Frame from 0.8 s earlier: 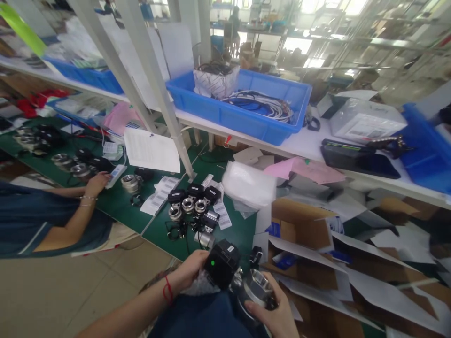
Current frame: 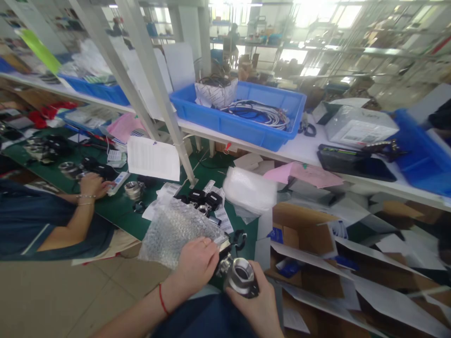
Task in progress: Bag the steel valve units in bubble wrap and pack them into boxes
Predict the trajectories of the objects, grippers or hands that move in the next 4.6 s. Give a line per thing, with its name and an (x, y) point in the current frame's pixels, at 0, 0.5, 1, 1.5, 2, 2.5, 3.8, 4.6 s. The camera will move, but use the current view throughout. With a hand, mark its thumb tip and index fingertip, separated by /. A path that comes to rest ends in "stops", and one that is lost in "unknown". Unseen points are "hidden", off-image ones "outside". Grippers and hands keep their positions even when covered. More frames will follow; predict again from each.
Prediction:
steel valve with black actuator: (233, 269) (228, 270) (229, 272) (228, 269) (213, 299) (210, 300) (233, 248) (241, 266)
bubble wrap bag: (176, 233) (172, 233) (193, 238) (202, 239) (219, 264) (213, 261) (227, 235) (229, 249)
left hand: (215, 250)/(213, 260) (218, 240)/(217, 248) (222, 261)/(221, 270) (210, 257)/(216, 253) (219, 273)/(219, 266) (214, 273)/(214, 269) (240, 278)/(247, 275) (251, 281)/(251, 290)
right hand: (232, 286)/(239, 270) (232, 288)/(233, 270) (229, 291)/(236, 276) (231, 293)/(234, 274) (221, 336)/(217, 301) (218, 336)/(212, 300) (241, 258)/(243, 251) (256, 258)/(244, 260)

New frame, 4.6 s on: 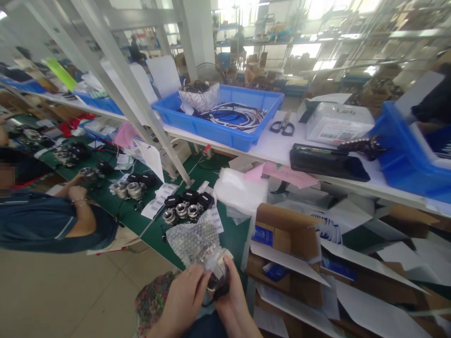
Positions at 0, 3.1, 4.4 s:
steel valve with black actuator: (210, 263) hidden (258, 227)
steel valve with black actuator: (198, 226) (198, 226) (196, 236)
bubble wrap bag: (197, 246) hidden (255, 226)
left hand: (208, 275)/(209, 284) (259, 256)/(271, 259) (201, 239)/(210, 229)

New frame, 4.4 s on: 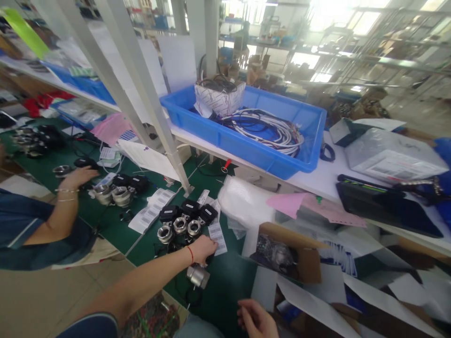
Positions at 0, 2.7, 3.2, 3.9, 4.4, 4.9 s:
steel valve with black actuator: (200, 264) outside outside outside (233, 314) (240, 326)
left hand: (205, 265)/(214, 252) (187, 250)/(196, 286) (190, 256)/(211, 274) (215, 299)/(232, 264) (211, 262)/(226, 256) (225, 310)/(220, 258)

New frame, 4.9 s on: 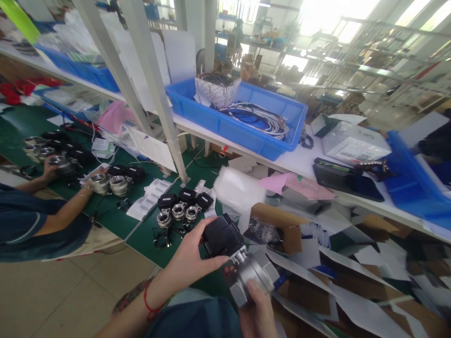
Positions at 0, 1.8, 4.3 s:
steel valve with black actuator: (237, 258) (231, 261) (246, 281)
left hand: (225, 256)/(220, 222) (209, 234)/(216, 226) unknown
right hand: (249, 280)/(245, 258) (230, 293)/(239, 267) (255, 303)/(262, 284)

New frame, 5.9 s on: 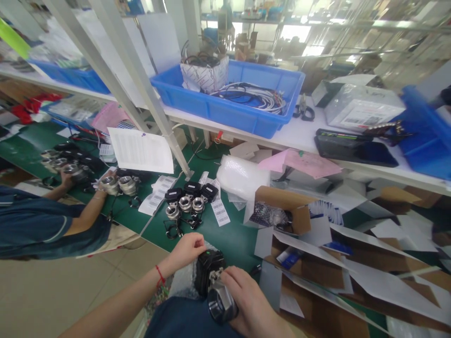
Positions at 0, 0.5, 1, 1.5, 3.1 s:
steel valve with black actuator: (215, 284) (225, 264) (229, 243) (230, 238) (225, 233)
bubble wrap bag: (187, 277) (205, 236) (217, 223) (218, 217) (214, 221)
left hand: (208, 248)/(201, 253) (212, 247)/(213, 254) (205, 241)/(210, 243) (213, 242)/(215, 248) (213, 255)/(216, 261)
right hand: (232, 311)/(215, 289) (223, 278)/(229, 265) (227, 261)/(239, 248) (228, 253)/(240, 241) (239, 236)/(235, 235)

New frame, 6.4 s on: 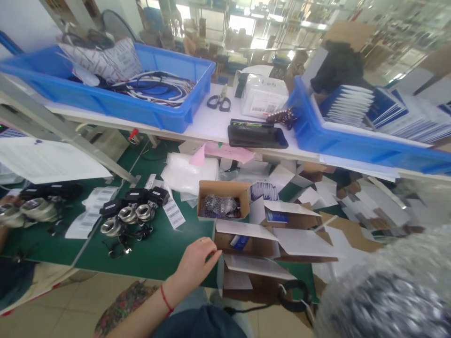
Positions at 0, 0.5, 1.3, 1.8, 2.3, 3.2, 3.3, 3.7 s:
steel valve with black actuator: hidden (268, 261) (245, 245) (236, 238) stops
bubble wrap bag: hidden (262, 258) (243, 244) (234, 238) stops
left hand: (219, 249)/(216, 257) (216, 234)/(225, 221) (225, 244)/(230, 238) (231, 259)/(224, 260) (232, 242)/(230, 252) (243, 281)/(240, 287) (241, 273)/(237, 282) (244, 283)/(240, 285)

